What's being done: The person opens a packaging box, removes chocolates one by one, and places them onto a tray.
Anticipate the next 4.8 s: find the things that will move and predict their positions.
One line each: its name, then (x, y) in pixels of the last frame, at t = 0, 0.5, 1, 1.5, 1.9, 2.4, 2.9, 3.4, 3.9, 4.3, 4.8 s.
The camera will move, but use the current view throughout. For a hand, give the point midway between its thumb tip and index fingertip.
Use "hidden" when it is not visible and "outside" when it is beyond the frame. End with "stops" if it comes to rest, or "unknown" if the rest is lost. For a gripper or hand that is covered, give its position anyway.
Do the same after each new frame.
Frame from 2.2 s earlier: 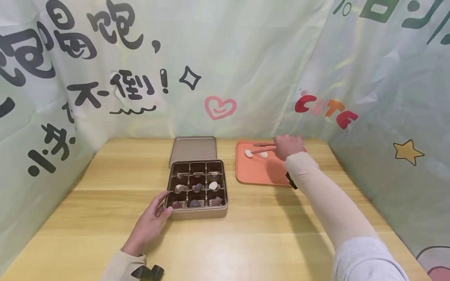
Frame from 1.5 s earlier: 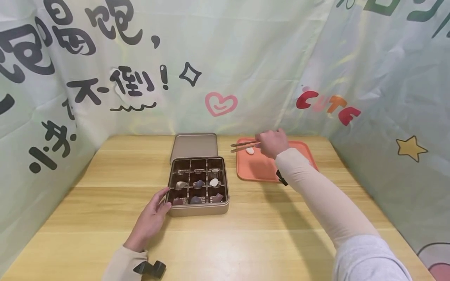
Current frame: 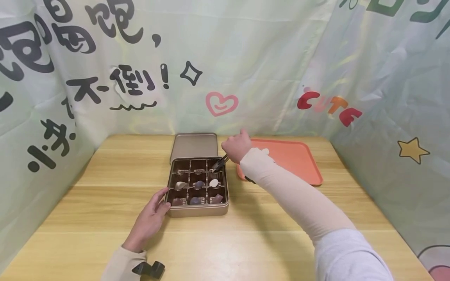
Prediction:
metal tongs: (224, 160) (218, 162) (220, 156) (224, 150) (235, 146) (253, 143) (268, 143) (282, 144) (289, 146) (292, 145) (286, 141)
round white chocolate: hidden hidden (215, 167) (218, 161) (226, 157) (245, 154) (259, 151) (272, 152) (279, 152) stops
right hand: (236, 152) (229, 151) (234, 145) (240, 140) (251, 140) (269, 138) (285, 141) (298, 143) (306, 148) (308, 148) (299, 145)

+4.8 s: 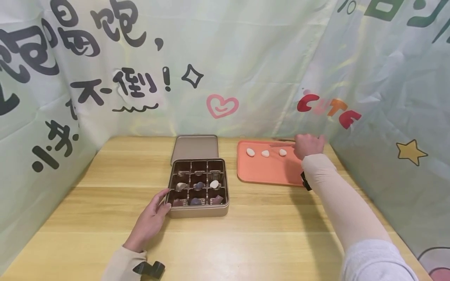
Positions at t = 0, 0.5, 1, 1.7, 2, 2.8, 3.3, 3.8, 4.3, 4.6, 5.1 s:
metal tongs: (286, 143) (266, 144) (246, 148) (220, 158) (209, 162) (191, 171) (188, 175) (193, 169) (206, 160) (217, 156) (236, 151)
pale heart-shaped chocolate: (181, 186) (181, 186) (181, 186) (181, 186) (181, 186) (181, 186) (178, 184) (180, 180) (190, 167) (199, 162) (217, 153)
right hand: (299, 147) (279, 147) (260, 149) (232, 156) (223, 159) (205, 165) (203, 164) (206, 162) (222, 155) (233, 153) (251, 151)

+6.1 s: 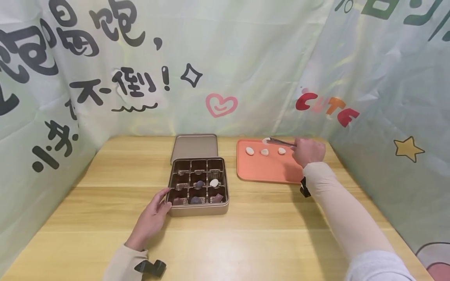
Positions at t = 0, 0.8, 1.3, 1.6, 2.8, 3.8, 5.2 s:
metal tongs: (285, 143) (308, 152) (311, 154) (312, 154) (269, 146) (224, 163) (204, 173)
pale heart-shaped chocolate: (266, 140) (290, 148) (294, 151) (293, 153) hidden (293, 153) (293, 153)
right hand: (299, 151) (322, 159) (326, 162) (326, 162) (279, 152) (236, 161) (216, 162)

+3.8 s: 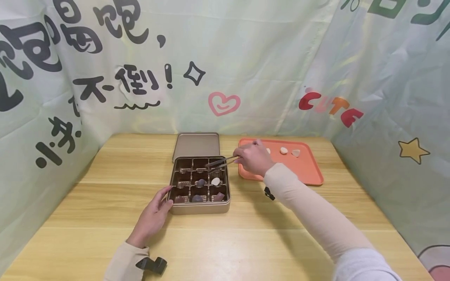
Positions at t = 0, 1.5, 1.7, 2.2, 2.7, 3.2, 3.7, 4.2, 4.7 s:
metal tongs: (226, 162) (205, 172) (206, 170) (212, 163) (232, 153) (255, 151) (264, 155) (264, 157) (267, 152)
dark chocolate: (200, 183) (199, 182) (199, 181) (200, 172) (217, 160) (240, 156) (250, 158) stops
right hand: (238, 161) (218, 161) (222, 160) (227, 160) (249, 154) (270, 155) (278, 160) stops

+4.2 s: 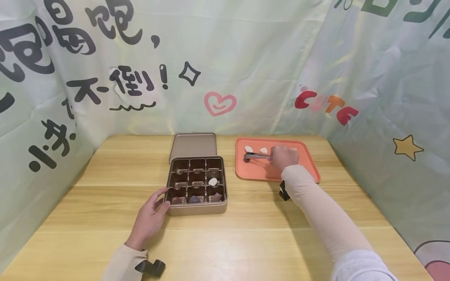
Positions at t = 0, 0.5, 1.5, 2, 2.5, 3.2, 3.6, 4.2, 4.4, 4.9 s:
metal tongs: (261, 156) (263, 152) (236, 160) (225, 171) (217, 176) (223, 166) (229, 159) (248, 151) (255, 150) (268, 152)
oval white chocolate: (213, 182) (213, 182) (213, 182) (213, 182) (210, 182) (212, 173) (216, 165) (233, 154) (240, 153) (254, 153)
right hand: (275, 160) (277, 158) (250, 162) (237, 170) (230, 169) (236, 163) (244, 157) (262, 153) (269, 153) (282, 154)

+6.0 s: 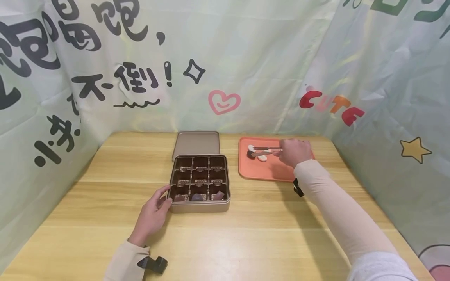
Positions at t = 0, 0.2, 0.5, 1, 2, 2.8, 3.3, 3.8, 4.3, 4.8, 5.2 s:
metal tongs: (269, 151) (261, 152) (243, 155) (234, 154) (191, 184) (182, 191) (186, 185) (190, 173) (206, 159) (237, 149) (256, 147)
brown milk chocolate: (180, 197) (180, 197) (180, 197) (180, 197) (180, 197) (177, 196) (178, 192) (180, 182) (196, 166) (226, 155) (244, 152)
right hand: (284, 155) (275, 156) (257, 157) (248, 156) (202, 178) (190, 178) (195, 171) (203, 167) (220, 156) (250, 148) (269, 148)

